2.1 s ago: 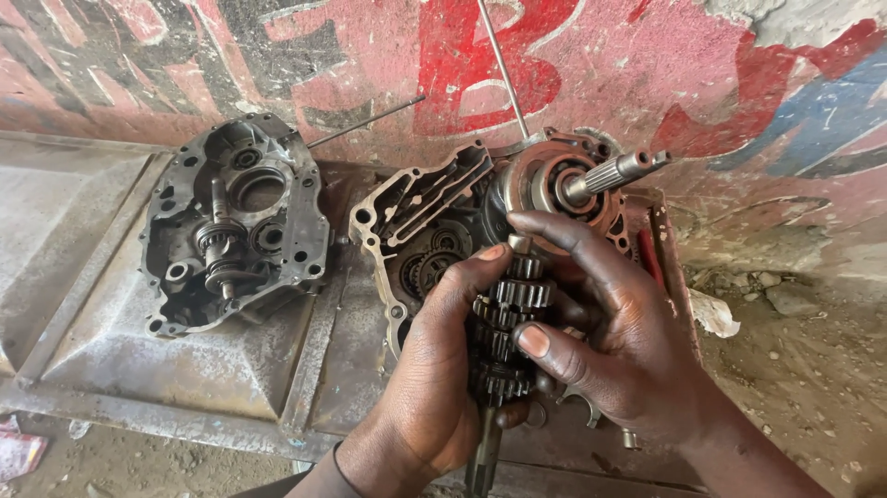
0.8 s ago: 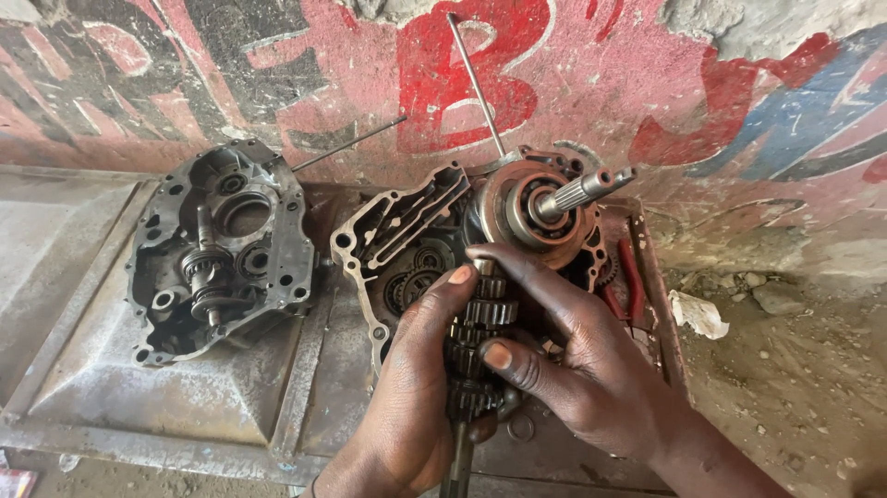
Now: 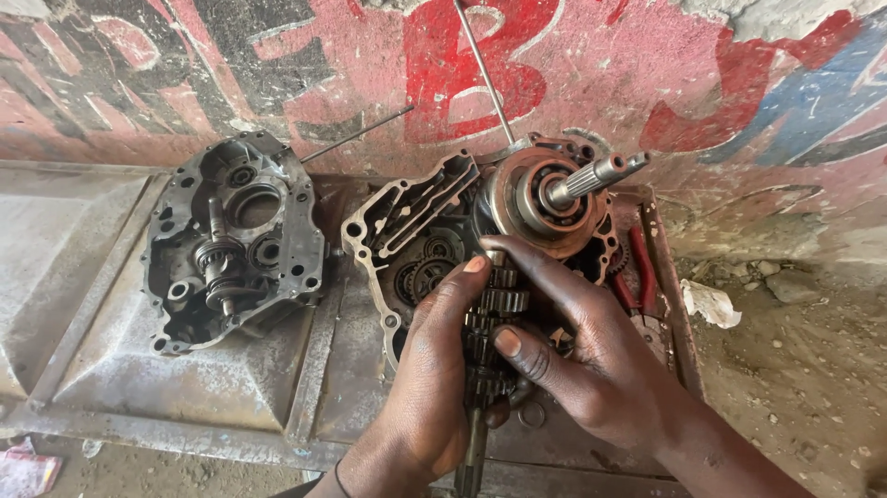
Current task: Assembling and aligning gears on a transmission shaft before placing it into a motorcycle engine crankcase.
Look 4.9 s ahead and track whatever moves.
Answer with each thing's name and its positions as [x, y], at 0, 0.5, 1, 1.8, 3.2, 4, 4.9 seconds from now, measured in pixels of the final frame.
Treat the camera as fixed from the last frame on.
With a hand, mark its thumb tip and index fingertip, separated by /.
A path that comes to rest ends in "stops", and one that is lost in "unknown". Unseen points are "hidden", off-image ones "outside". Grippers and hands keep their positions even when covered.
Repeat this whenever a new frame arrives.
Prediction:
transmission shaft with stacked gears: [486, 351] [488, 350] [490, 347] [497, 348] [495, 362] [465, 339] [475, 343]
left hand: [482, 261]/[513, 278] [482, 262]/[513, 279] [466, 258]/[538, 269] [478, 280]/[511, 264] [488, 270]/[540, 265] [431, 249]/[494, 275] [443, 259]/[504, 284]
right hand: [500, 333]/[484, 241] [501, 334]/[488, 241] [504, 330]/[490, 235] [512, 322]/[497, 244] [555, 271]/[515, 258] [635, 252]/[636, 272] [555, 313]/[567, 285]

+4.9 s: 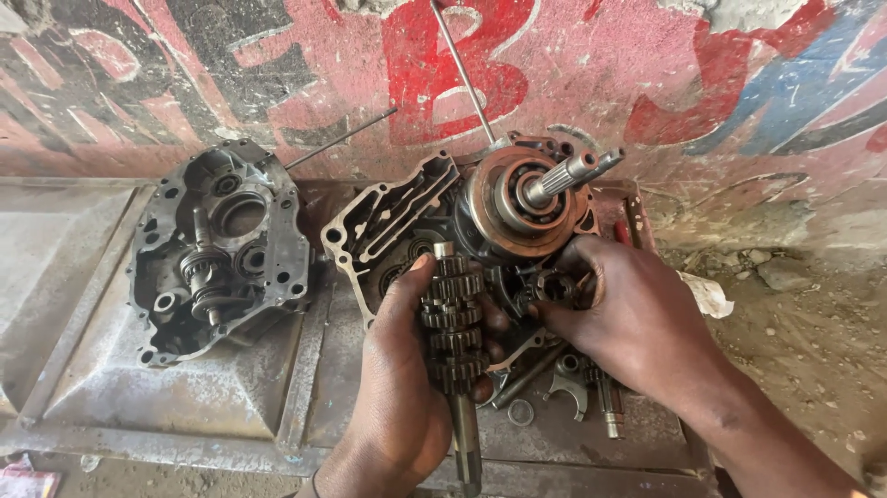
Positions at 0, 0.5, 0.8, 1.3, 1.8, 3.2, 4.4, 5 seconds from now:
transmission shaft with stacked gears: [455, 343] [456, 343] [457, 344] [459, 344] [476, 326] [567, 294] [574, 295] [579, 298]
small loose steel gear: [554, 289] [589, 257] [592, 259] [582, 257] [578, 257] hidden hidden hidden
left hand: [421, 261]/[483, 284] [425, 264]/[487, 286] [427, 265]/[485, 291] [426, 267]/[486, 284] [422, 266]/[478, 233] [298, 232]/[362, 234] [424, 320]/[444, 313] [433, 351]/[450, 289]
right hand: [537, 311]/[549, 282] [565, 293]/[577, 226] [569, 289]/[560, 241] [590, 286]/[583, 226] [462, 343]/[461, 238] [549, 275]/[554, 202] [621, 236]/[569, 203] [631, 231]/[577, 203]

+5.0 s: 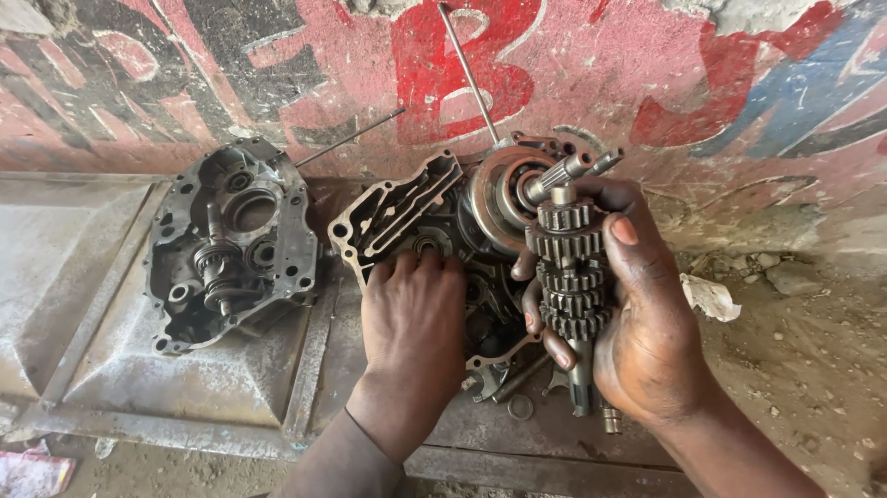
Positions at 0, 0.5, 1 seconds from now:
left hand: [436, 345]/[454, 285] [432, 323]/[450, 274] [438, 327]/[450, 265]
right hand: [621, 226]/[573, 200] [605, 223]/[557, 204] [602, 225]/[550, 206]

